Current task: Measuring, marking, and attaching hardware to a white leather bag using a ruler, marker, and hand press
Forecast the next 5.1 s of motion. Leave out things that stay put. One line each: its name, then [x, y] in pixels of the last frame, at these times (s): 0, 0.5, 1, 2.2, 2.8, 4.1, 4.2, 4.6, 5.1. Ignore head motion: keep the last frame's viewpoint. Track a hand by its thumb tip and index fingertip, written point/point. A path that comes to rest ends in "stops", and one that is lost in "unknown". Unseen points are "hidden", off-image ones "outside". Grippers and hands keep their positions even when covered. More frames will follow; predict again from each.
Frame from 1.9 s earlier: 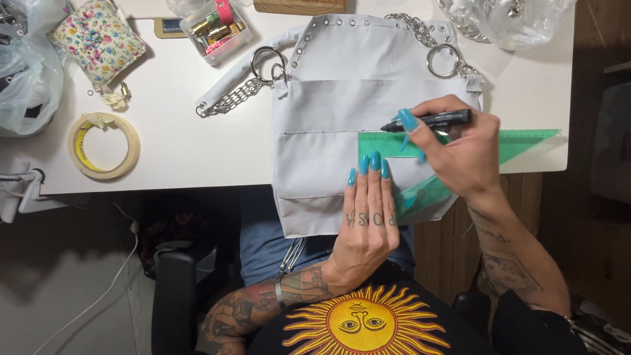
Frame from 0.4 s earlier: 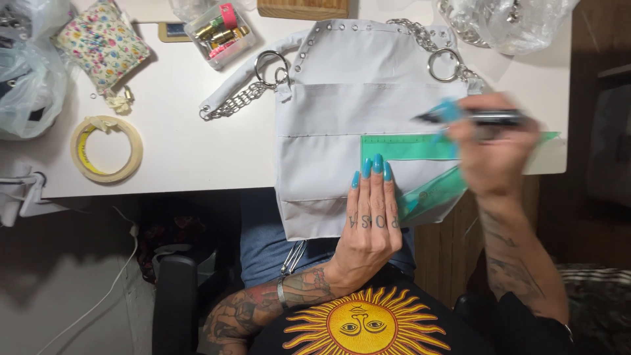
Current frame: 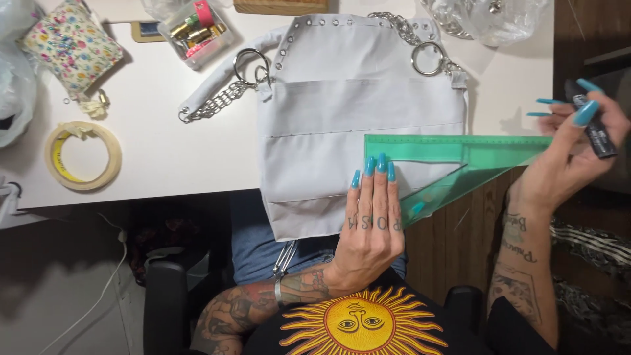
green triangular ruler: [432, 169] [437, 155] [436, 156] [426, 161] [437, 164] [461, 153] stops
black marker: [590, 118] [584, 95] [578, 98] [435, 122] [549, 115] [620, 97] [621, 97] [621, 99] [613, 112]
left hand: [390, 205]/[392, 180] [398, 193]/[399, 172] [395, 192]/[398, 170] [396, 204]/[395, 174] [398, 199]/[397, 176] [423, 192]/[422, 169] [423, 191]/[422, 168] [419, 195]/[421, 170] [418, 196]/[418, 172]
right hand: [590, 110]/[590, 96] [585, 87]/[574, 76] [578, 86]/[568, 78] [416, 120]/[423, 121] [524, 98]/[522, 93] [625, 92]/[611, 77] [626, 91]/[612, 78] [630, 93]/[613, 81] [592, 94]/[586, 89]

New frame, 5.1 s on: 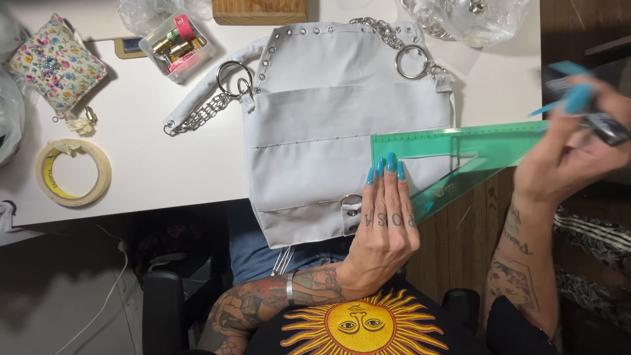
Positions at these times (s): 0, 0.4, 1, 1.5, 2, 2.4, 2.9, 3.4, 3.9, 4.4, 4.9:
green triangular ruler: [441, 161] [433, 165] [433, 164] [455, 169] [468, 163] [469, 159] [467, 157] [464, 158] [464, 161] stops
black marker: [590, 113] [442, 127] [431, 123] [603, 112] outside outside outside outside outside outside [590, 109]
left hand: [400, 203]/[400, 178] [401, 208]/[400, 179] [401, 208]/[400, 179] [415, 215]/[416, 182] [434, 206]/[434, 179] [434, 202]/[433, 178] [433, 199]/[432, 176] [429, 201]/[428, 177] [427, 203]/[428, 179] stops
right hand: [567, 96]/[563, 90] [429, 125]/[435, 122] [411, 122]/[421, 121] [599, 107]/[603, 92] outside outside outside outside outside outside [574, 101]/[576, 90]

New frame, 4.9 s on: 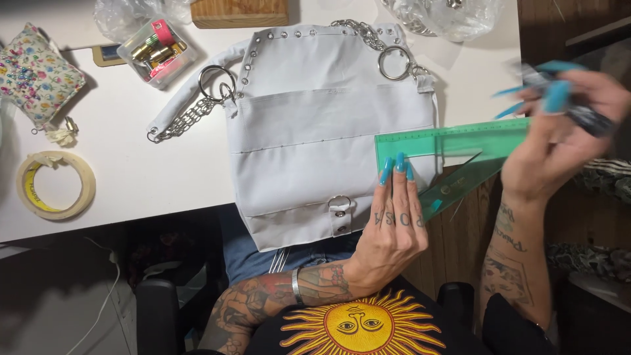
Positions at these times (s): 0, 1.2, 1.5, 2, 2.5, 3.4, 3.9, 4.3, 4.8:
green triangular ruler: [447, 160] [443, 166] [448, 163] [451, 162] [452, 162] [469, 158] [471, 156] stops
black marker: [567, 101] [435, 117] [505, 114] [473, 127] [525, 112] outside outside outside outside
left hand: [411, 202]/[411, 178] [415, 209]/[411, 181] [414, 209]/[411, 182] [418, 204]/[413, 181] [418, 208]/[413, 181] [433, 206]/[435, 179] [434, 207]/[436, 178] [436, 204]/[438, 177] [441, 206]/[438, 176]
right hand: [550, 93]/[553, 82] [418, 117]/[428, 119] [494, 106]/[496, 109] [458, 120]/[463, 120] [512, 101]/[513, 97] outside/[625, 95] outside/[626, 88] outside outside/[626, 82]

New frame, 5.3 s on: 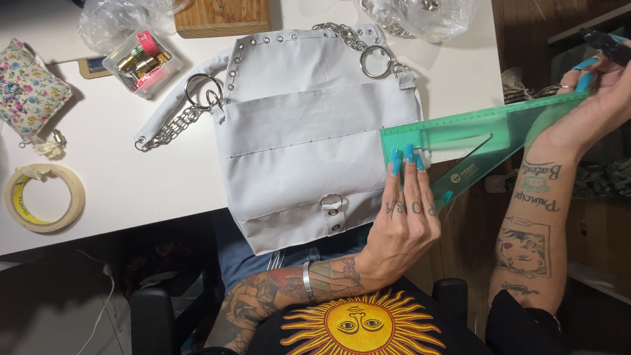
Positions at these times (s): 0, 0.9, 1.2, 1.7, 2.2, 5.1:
green triangular ruler: [455, 146] [450, 148] [450, 148] [459, 148] [466, 154] [477, 179]
black marker: [607, 45] [444, 116] [441, 115] [505, 103] [594, 106] hidden
left hand: [424, 199]/[422, 168] [422, 197]/[420, 169] [423, 196]/[420, 170] [426, 199]/[424, 170] [443, 202]/[440, 174] [269, 157]/[237, 135]
right hand: outside/[605, 58] [435, 116]/[438, 111] [432, 115]/[435, 110] [488, 93]/[494, 92] [577, 82]/[601, 78] [585, 133]/[582, 121]

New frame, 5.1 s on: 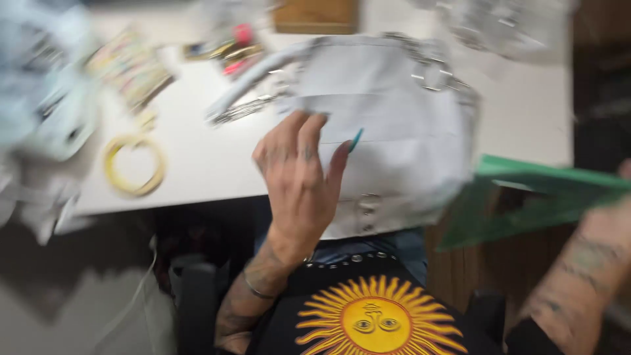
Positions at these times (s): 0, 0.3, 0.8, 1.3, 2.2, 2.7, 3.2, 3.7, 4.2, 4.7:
white leather bag with chain handle: [375, 136] [375, 136] [384, 148] [382, 150] [356, 141] [356, 141] [356, 141] [356, 141] [356, 141] [358, 149]
green triangular ruler: [523, 197] [520, 207] [530, 204] [531, 210] [508, 201] [424, 224] [166, 188] [167, 161] [164, 166] [164, 166]
black marker: hidden outside outside outside outside [616, 178] [569, 203] [386, 167] [271, 101] [275, 79]
left hand: [351, 144]/[329, 120] [481, 125]/[446, 85] [490, 120]/[452, 93] [486, 106]/[459, 105] [432, 84]/[442, 59] [356, 235]/[364, 219] [115, 235]/[104, 222] [149, 204]/[97, 199] [198, 178]/[171, 166] [260, 182]/[225, 155]
right hand: outside outside outside outside outside [582, 164]/[619, 156] [547, 188]/[559, 183] [358, 200]/[369, 167] [240, 162]/[256, 107] [259, 139]/[274, 95]

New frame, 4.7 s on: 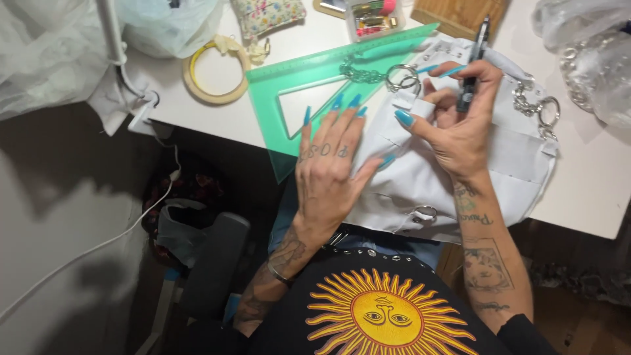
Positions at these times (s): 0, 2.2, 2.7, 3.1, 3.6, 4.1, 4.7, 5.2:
white leather bag with chain handle: [449, 158] [442, 174] [442, 174] [442, 174] [442, 174] [430, 281] [392, 301] [396, 291]
black marker: [473, 65] [528, 44] stops
blue hand press on wooden base: [458, 16] hidden outside [477, 6] [479, 22] [479, 22] [479, 22] [473, 35]
left hand: [383, 159]/[363, 120] [398, 141]/[414, 94] [392, 98]/[414, 60] [375, 93]/[392, 55] [424, 179]/[445, 140] outside [423, 314]/[424, 305] [419, 323]/[427, 315]

